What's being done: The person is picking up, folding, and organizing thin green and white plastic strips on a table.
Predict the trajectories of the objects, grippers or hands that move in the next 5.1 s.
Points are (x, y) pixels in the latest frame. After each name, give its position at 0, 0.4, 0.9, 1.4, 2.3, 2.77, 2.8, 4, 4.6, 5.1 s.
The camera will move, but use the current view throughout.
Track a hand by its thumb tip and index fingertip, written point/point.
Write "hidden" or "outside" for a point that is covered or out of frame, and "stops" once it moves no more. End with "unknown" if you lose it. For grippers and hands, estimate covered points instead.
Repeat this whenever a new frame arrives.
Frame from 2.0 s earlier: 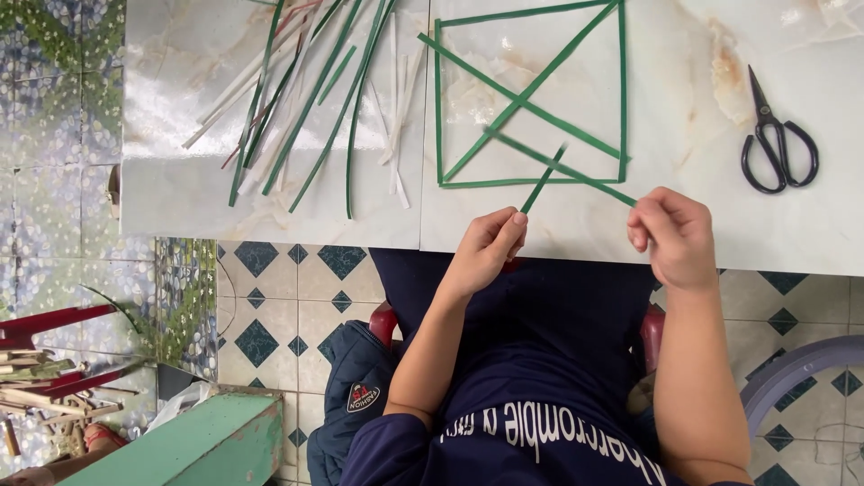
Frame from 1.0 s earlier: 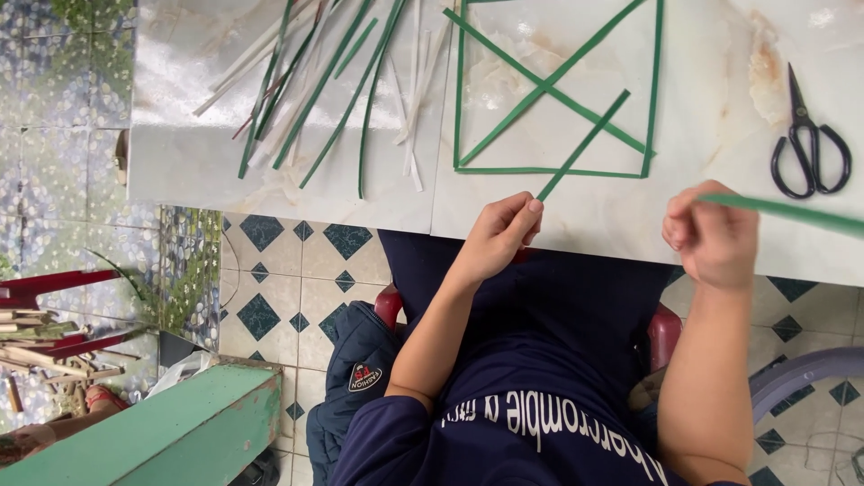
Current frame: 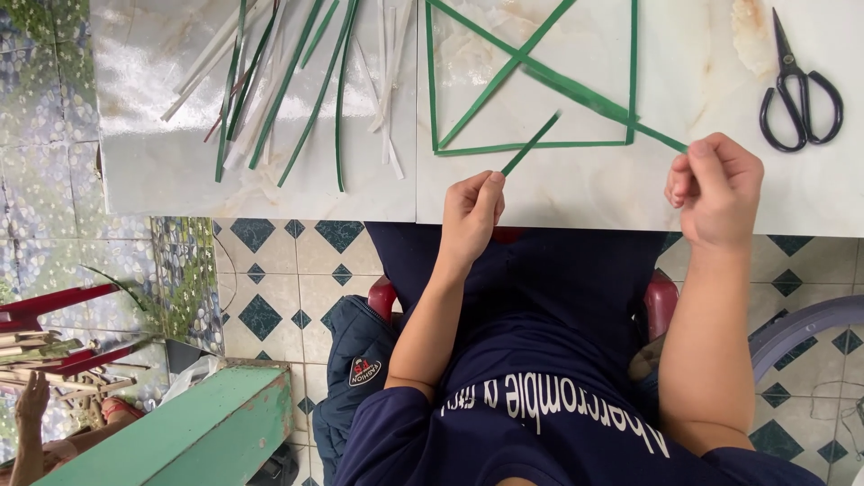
short green plastic strip: (527, 147) (511, 143) (528, 132) (511, 132) (499, 138) (495, 128) stops
long green plastic strip: (610, 111) (608, 123) (685, 101) (594, 117) (652, 94) (593, 136) (597, 120) (579, 148) (591, 134) (605, 102)
left hand: (498, 173)/(489, 214) (483, 165)/(479, 210) (489, 168)/(507, 195) (478, 171)/(491, 201) (463, 161)/(471, 206) (466, 158)/(472, 201) (467, 159)/(472, 202) (476, 161)/(467, 204) stops
right hand: (695, 140)/(684, 169) (688, 144)/(682, 169) (734, 143)/(716, 162) (665, 151)/(658, 173) (681, 155)/(677, 174) (657, 166)/(661, 191) (660, 166)/(662, 190) (650, 173)/(667, 203) (651, 174)/(676, 204) (669, 161)/(688, 195)

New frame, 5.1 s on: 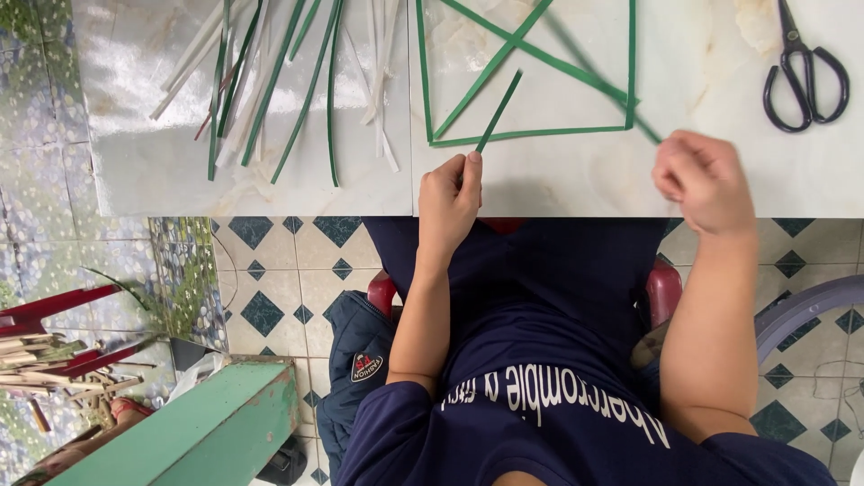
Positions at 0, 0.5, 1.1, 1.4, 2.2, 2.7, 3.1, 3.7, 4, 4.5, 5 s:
short green plastic strip: (495, 117) (493, 119) (499, 118) (499, 121) (499, 121) (503, 122) (501, 124) (503, 132) (508, 137) stops
long green plastic strip: (605, 85) (720, 131) (577, 124) (672, 118) (582, 134) (610, 93) (581, 127) (640, 106) (653, 89) (605, 101) (628, 101)
right hand: (672, 145)/(692, 179) (714, 138)/(709, 170) (663, 139)/(671, 174) (678, 139)/(685, 171) (681, 141)/(686, 172) (677, 143)/(679, 168) (669, 140)/(669, 173) (680, 146)/(683, 179) (722, 133)/(711, 169) (678, 146)/(675, 175) (683, 147)/(685, 176)

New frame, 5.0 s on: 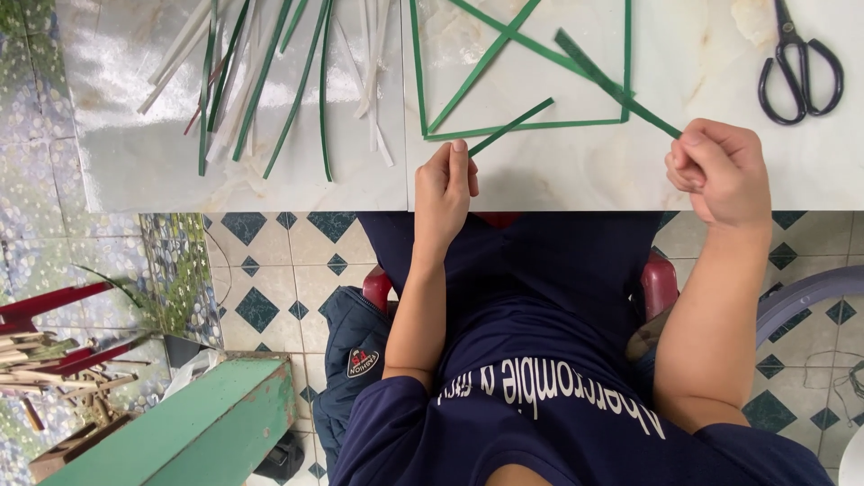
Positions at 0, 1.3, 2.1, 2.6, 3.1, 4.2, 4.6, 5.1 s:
short green plastic strip: (506, 130) (484, 107) (489, 108) (492, 104) (484, 108) (502, 111) stops
long green plastic strip: (621, 94) (584, 105) (561, 120) (563, 110) (582, 114) (565, 121) (570, 123) (577, 108)
left hand: (458, 143)/(471, 185) (463, 146)/(473, 176) (467, 146)/(481, 178) (469, 148)/(480, 185) (467, 148)/(477, 188) (484, 152)/(468, 195) stops
right hand: (676, 140)/(677, 170) (655, 146)/(663, 180) (636, 158)/(644, 187) (638, 157)/(647, 187) (644, 161)/(650, 190) (644, 157)/(661, 186) (653, 151)/(671, 184) (648, 150)/(675, 180)

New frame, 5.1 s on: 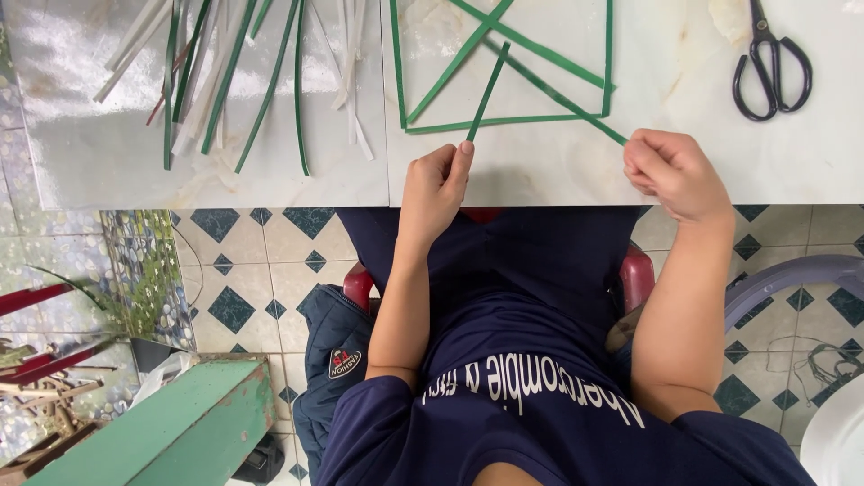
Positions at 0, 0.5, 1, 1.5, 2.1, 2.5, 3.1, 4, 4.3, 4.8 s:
long green plastic strip: (560, 99) (552, 102) (574, 97) (562, 93) (552, 119) (549, 112) (594, 104) (579, 94) (566, 128) (538, 129)
right hand: (629, 143)/(654, 173) (627, 145)/(656, 175) (637, 140)/(660, 173) (634, 143)/(657, 173) (633, 144)/(665, 174) (633, 147)/(659, 177) (636, 150)/(666, 179) (651, 146)/(665, 178) (629, 156)/(663, 176) (628, 148)/(646, 180)

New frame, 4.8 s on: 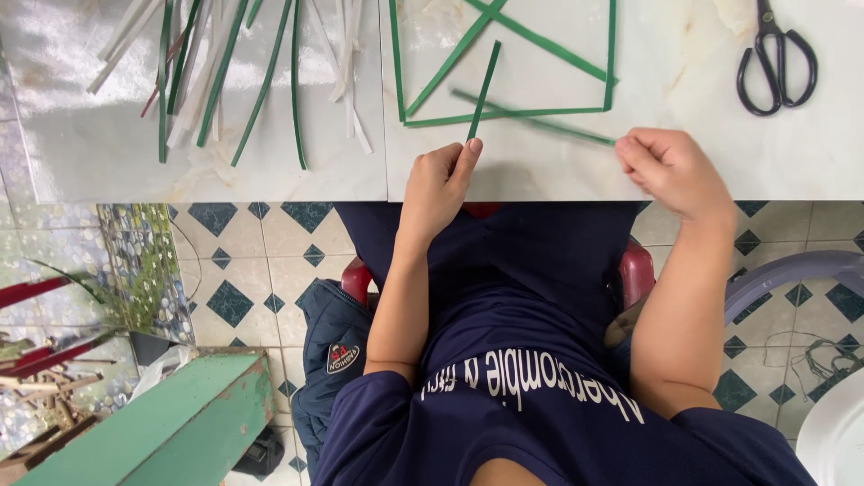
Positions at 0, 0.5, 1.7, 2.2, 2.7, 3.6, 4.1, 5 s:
short green plastic strip: (482, 97) (477, 98) (480, 97) (479, 102) (479, 101) (535, 76) (598, 109) (477, 93)
long green plastic strip: (539, 123) (538, 119) (547, 104) (574, 70) (625, 56) (492, 115) (613, 95) (620, 93)
left hand: (476, 142)/(446, 181) (476, 143)/(446, 182) (484, 149)/(449, 183) (484, 149)/(449, 183) (486, 149)/(450, 184) (510, 154)/(523, 162) (531, 168)/(540, 192) (487, 143)/(504, 135)
right hand: (630, 143)/(648, 174) (629, 141)/(640, 170) (634, 129)/(642, 164) (648, 124)/(654, 159) (653, 122)/(650, 154) (524, 191)/(531, 204) (554, 142)/(524, 150) (624, 114)/(584, 111)

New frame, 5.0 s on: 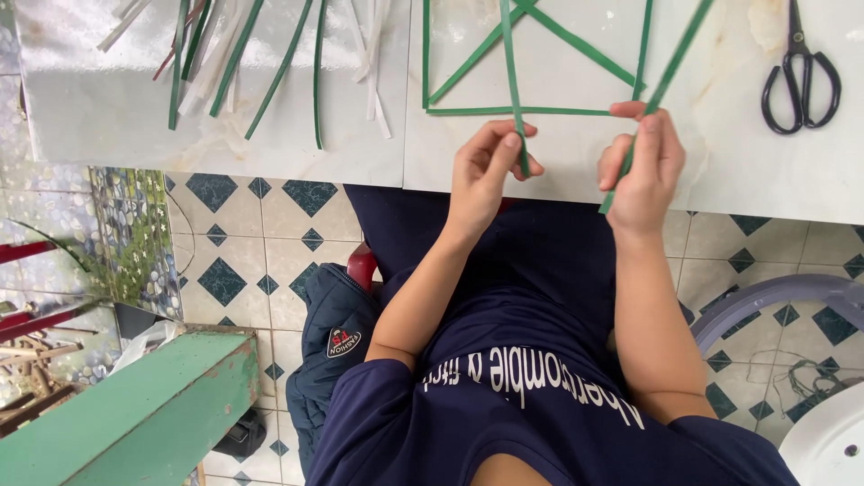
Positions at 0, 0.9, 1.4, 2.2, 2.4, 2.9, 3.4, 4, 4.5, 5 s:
short green plastic strip: (513, 84) (593, 107) (577, 127) (553, 147) (560, 152) (561, 149) (569, 157) (590, 151) (585, 153) (578, 153)
long green plastic strip: (657, 97) (625, 100) (599, 107) (563, 106) (566, 112) (572, 114) (575, 123) (599, 125) (595, 125) (588, 124)
left hand: (517, 136)/(535, 129) (563, 169)/(569, 152) (562, 183)/(567, 164) (547, 164)/(554, 169) (557, 159)/(560, 174) (556, 159)/(551, 160) (564, 166)/(557, 168) (579, 194)/(579, 210) (577, 188)/(570, 216) (573, 190)/(564, 217)
right hand: (659, 118)/(617, 112) (609, 121)/(600, 120) (590, 129)/(579, 135) (572, 138)/(557, 135) (569, 140)/(552, 138) (573, 144)/(554, 139) (574, 145)/(558, 150) (600, 138)/(579, 145) (594, 141)/(577, 150) (586, 142)/(572, 148)

